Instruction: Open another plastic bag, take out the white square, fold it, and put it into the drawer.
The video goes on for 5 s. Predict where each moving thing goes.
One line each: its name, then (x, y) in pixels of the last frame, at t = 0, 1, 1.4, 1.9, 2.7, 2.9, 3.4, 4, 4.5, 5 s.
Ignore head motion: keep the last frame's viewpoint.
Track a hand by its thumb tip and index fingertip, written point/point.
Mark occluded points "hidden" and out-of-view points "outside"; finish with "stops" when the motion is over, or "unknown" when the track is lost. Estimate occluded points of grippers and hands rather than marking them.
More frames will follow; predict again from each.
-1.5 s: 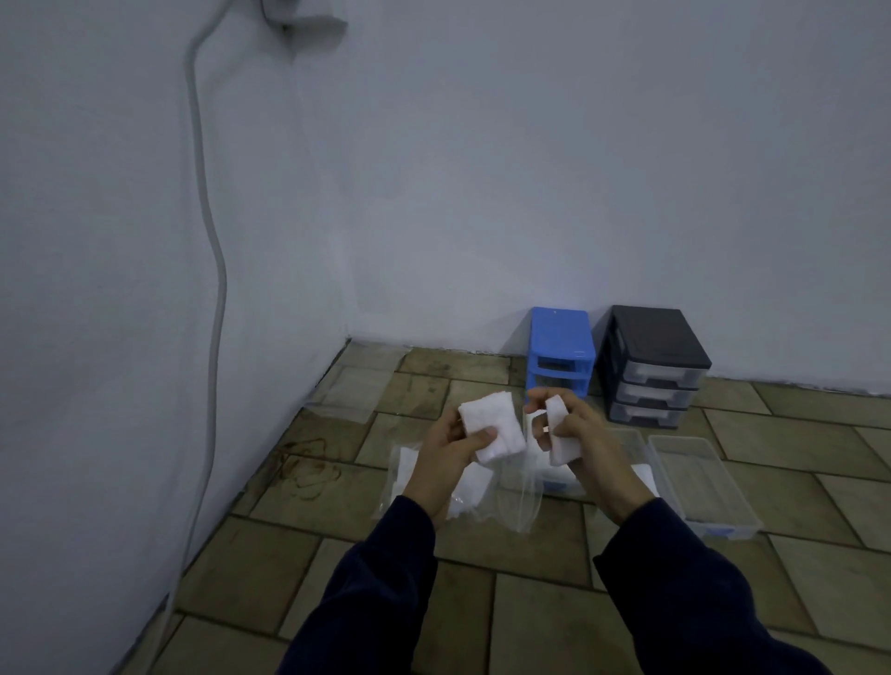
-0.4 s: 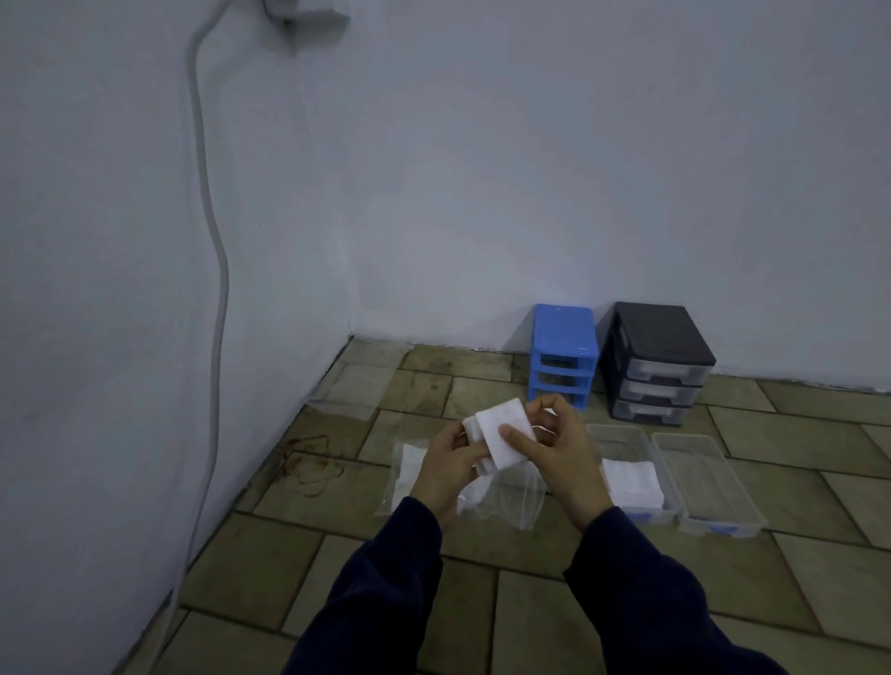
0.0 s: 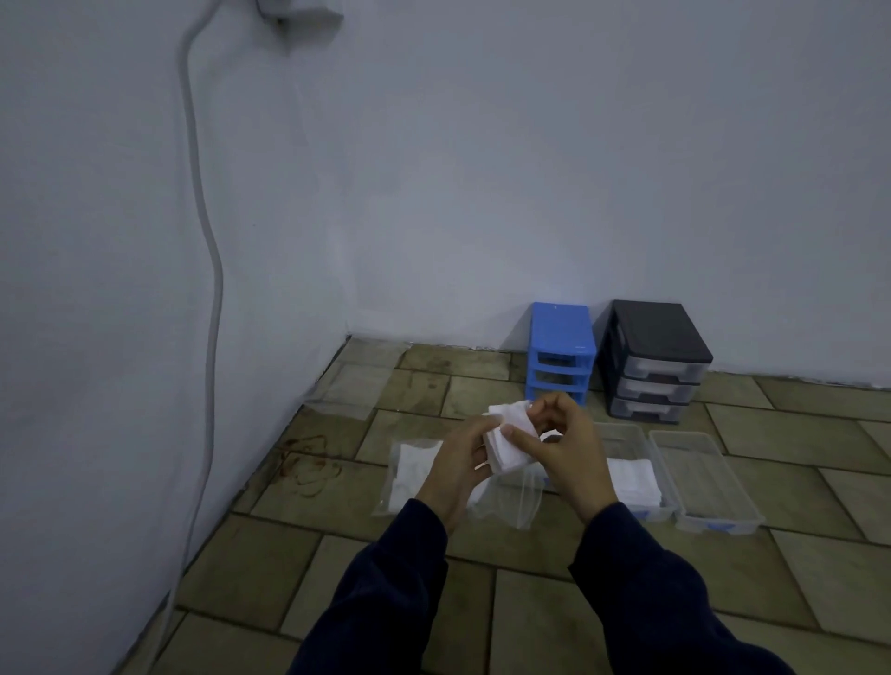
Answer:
stack of white squares: (510, 437) (608, 409) (621, 433) (615, 426) stops
left hand: (497, 422)/(511, 415) (565, 424)/(566, 397) (569, 423)/(584, 402) (562, 418)/(575, 396) (565, 417)/(572, 399) (566, 418)/(575, 399) (562, 416)/(572, 395) (554, 411)/(566, 390) (536, 411)/(547, 389) (433, 445)/(438, 427)
right hand: (503, 428)/(527, 414) (610, 400)/(609, 385) (623, 418)/(607, 413) (609, 413)/(604, 394) (600, 413)/(603, 384) (590, 441)/(592, 405) (579, 446)/(591, 412) (606, 436)/(610, 401) (595, 438)/(598, 404) (526, 474)/(521, 471)

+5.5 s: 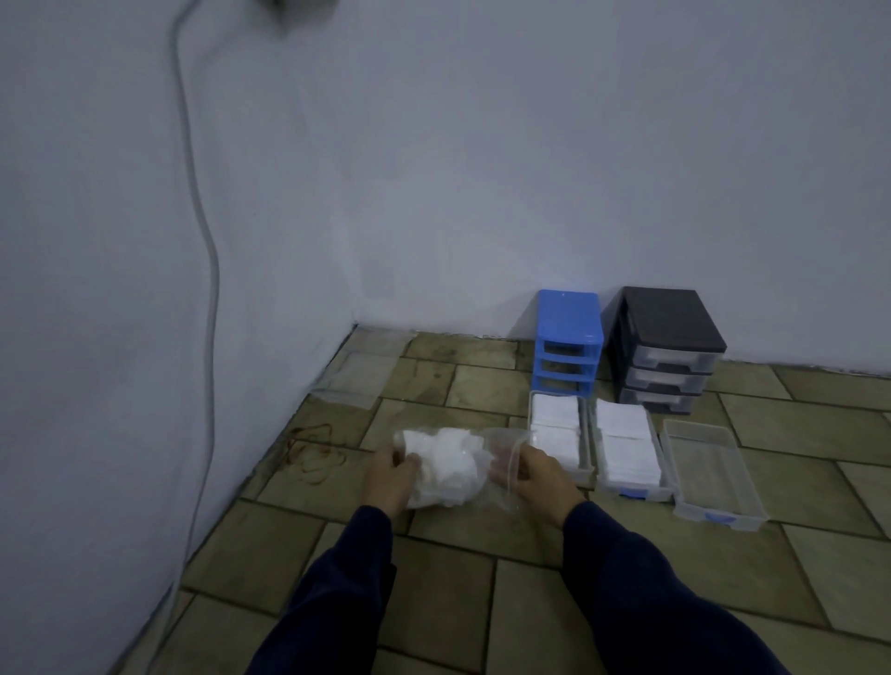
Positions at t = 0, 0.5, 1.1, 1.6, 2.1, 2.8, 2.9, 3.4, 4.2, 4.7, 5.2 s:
clear plastic zip bag of white squares: (457, 468) (467, 443) (476, 430) (478, 428) (476, 423) (479, 424) (481, 427) (475, 427) (453, 461) (452, 469) (452, 469)
bunch of white squares: hidden hidden hidden hidden hidden (544, 411) (539, 416) (537, 412) (558, 413) (520, 421) (527, 421)
left hand: (415, 457)/(410, 451) (454, 448)/(440, 414) (467, 421)/(455, 406) (463, 416)/(458, 406) (443, 404)/(433, 399) (452, 406)/(441, 401) (470, 409)/(454, 400) (477, 422)/(453, 402) (453, 454)/(415, 440) (453, 411)/(456, 408) (449, 405)/(446, 404)
right hand: (487, 471)/(490, 449) (498, 451)/(492, 421) (492, 448)/(491, 408) (498, 418)/(495, 398) (514, 420)/(525, 423) (509, 425)/(517, 419) (499, 432)/(503, 412) (515, 433)/(526, 424) (544, 416)/(547, 396) (499, 427)/(507, 407) (505, 415)/(509, 403)

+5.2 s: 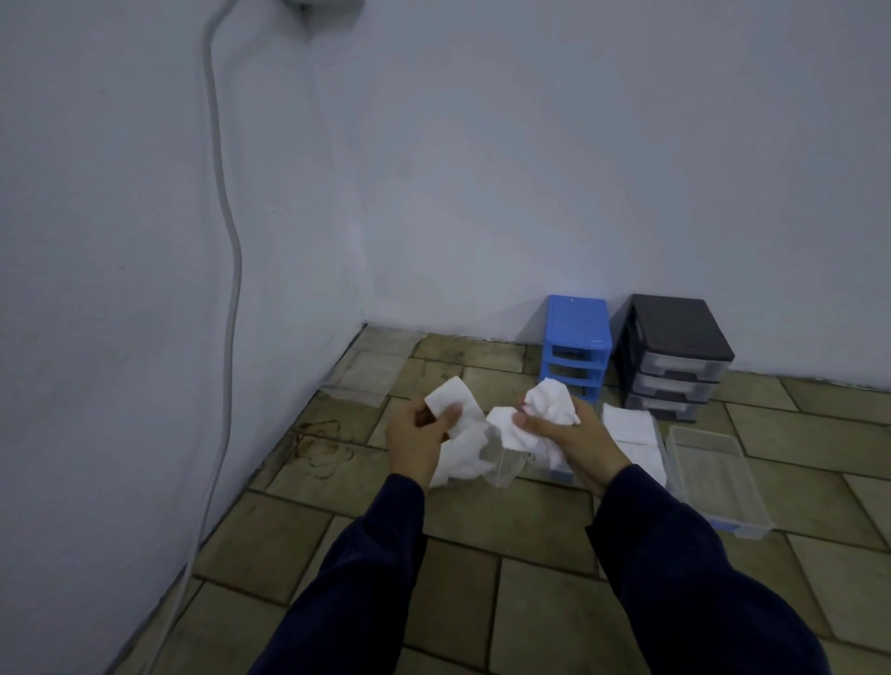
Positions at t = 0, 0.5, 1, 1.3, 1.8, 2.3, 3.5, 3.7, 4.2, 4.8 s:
bunch of white squares: (535, 422) (514, 421) (509, 419) (513, 406) (506, 433) (512, 426) (494, 409) (491, 407) (459, 402) (483, 438)
left hand: (458, 404)/(455, 403) (492, 414)/(497, 408) (478, 422)/(482, 415) (473, 417)/(471, 406) (488, 417)/(503, 425) (496, 435)/(507, 428) (476, 402)/(483, 405) (468, 399)/(476, 404) (445, 395)/(450, 400) (472, 415)/(480, 420)
right hand: (514, 415)/(517, 403) (507, 406)/(504, 411) (496, 413)/(507, 410) (519, 398)/(528, 392) (488, 433)/(514, 422) (495, 414)/(516, 409) (525, 378)/(506, 388) (525, 378)/(508, 398) (499, 410)/(496, 394) (490, 428)/(498, 431)

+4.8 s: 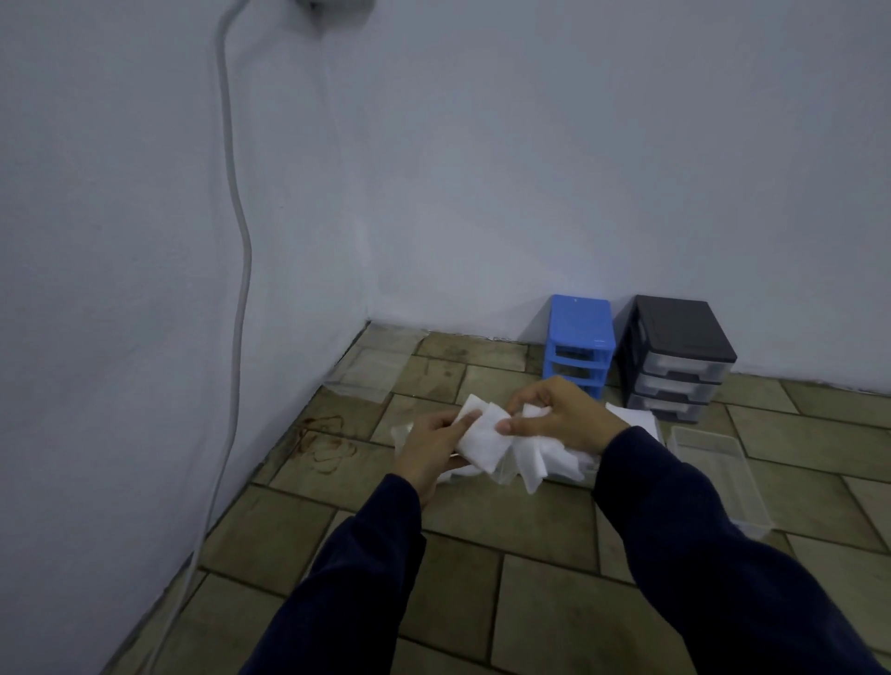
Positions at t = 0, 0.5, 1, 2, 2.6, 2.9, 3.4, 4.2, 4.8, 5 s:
bunch of white squares: (487, 434) (496, 435) (494, 432) (496, 419) (495, 417) (498, 418) (494, 439) (480, 427) (499, 440) (499, 440)
left hand: (476, 412)/(484, 417) (489, 414)/(499, 422) (464, 410)/(471, 413) (457, 405)/(470, 412) (471, 408)/(486, 406) (476, 403)/(491, 408) (479, 424)/(490, 421) (477, 424)/(474, 418) (488, 427)/(500, 421) (482, 418)/(499, 421)
right hand: (494, 424)/(502, 428) (493, 417)/(512, 424) (508, 415)/(512, 417) (520, 408)/(528, 417) (500, 404)/(502, 394) (499, 402)/(504, 395) (493, 434)/(503, 416) (535, 413)/(524, 379) (497, 420)/(499, 386) (491, 422)/(500, 387)

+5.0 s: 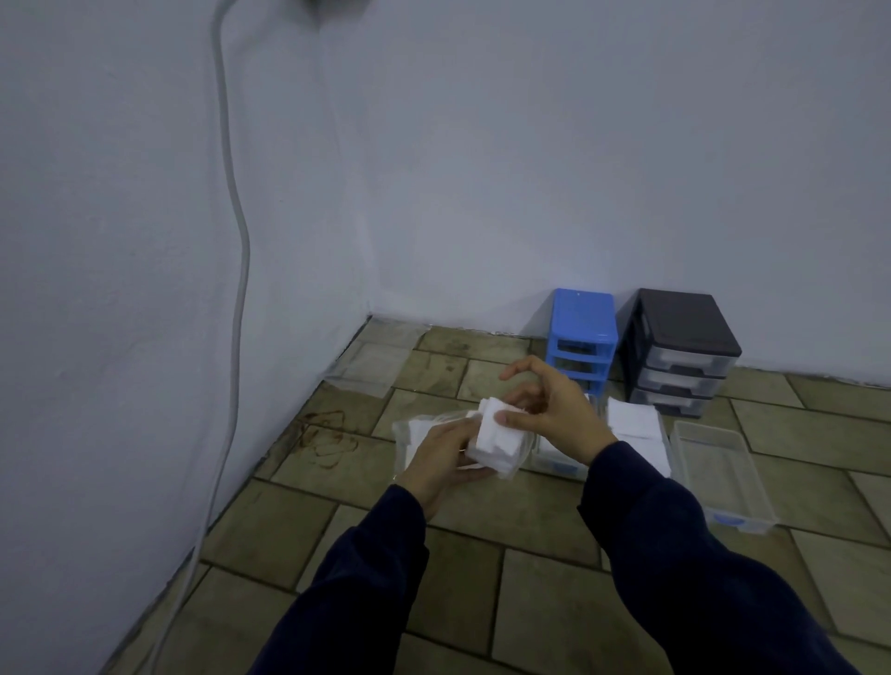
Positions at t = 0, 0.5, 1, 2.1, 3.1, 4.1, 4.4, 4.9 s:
clear plastic zip bag of white squares: (423, 436) (423, 436) (460, 438) (463, 439) (461, 448) (465, 455) stops
bunch of white squares: (500, 434) (460, 409) (425, 419) (430, 416) (425, 424) (465, 401) (475, 406) (470, 400)
small bunch of white squares: hidden hidden hidden hidden (552, 408) (506, 407) (510, 404) (514, 398)
left hand: (483, 413)/(500, 415) (456, 410)/(456, 402) (417, 410)/(423, 405) (422, 413)/(436, 414) (421, 421)/(415, 422) (476, 393)/(482, 387) (475, 392)/(490, 392) (458, 397)/(467, 391)
right hand: (492, 416)/(501, 381) (524, 400)/(525, 394) (507, 436)/(492, 426) (483, 433)/(487, 407) (536, 392)/(541, 382) (480, 394)/(491, 383) (481, 394)/(501, 382) (497, 390)/(505, 372)

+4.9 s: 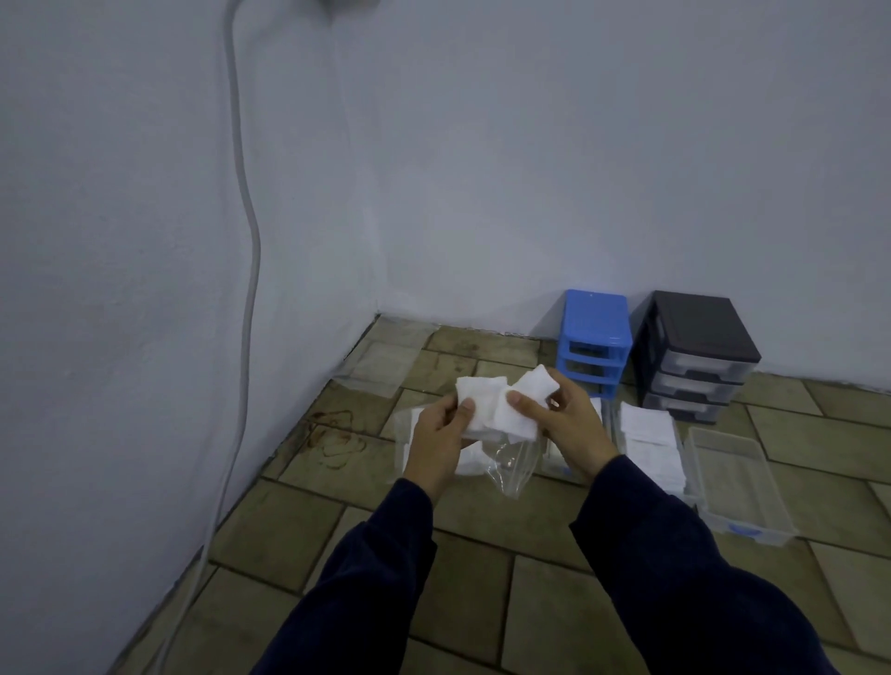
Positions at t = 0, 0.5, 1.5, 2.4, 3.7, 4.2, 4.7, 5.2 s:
bunch of white squares: (480, 404) (486, 413) (496, 422) (489, 406) (471, 417) (481, 412) (493, 417) (498, 409)
left hand: (468, 401)/(478, 394) (475, 406)/(487, 403) (489, 413)/(496, 408) (492, 401)/(490, 394) (485, 412)/(480, 404) (489, 403)/(491, 399) (477, 408)/(491, 407) (516, 424)/(502, 401)
right hand: (509, 394)/(517, 375) (513, 376)/(521, 385) (532, 376)/(524, 392) (501, 392)/(507, 392) (495, 408)/(491, 407) (507, 391)/(513, 382) (501, 399)/(504, 395) (504, 394)/(509, 384)

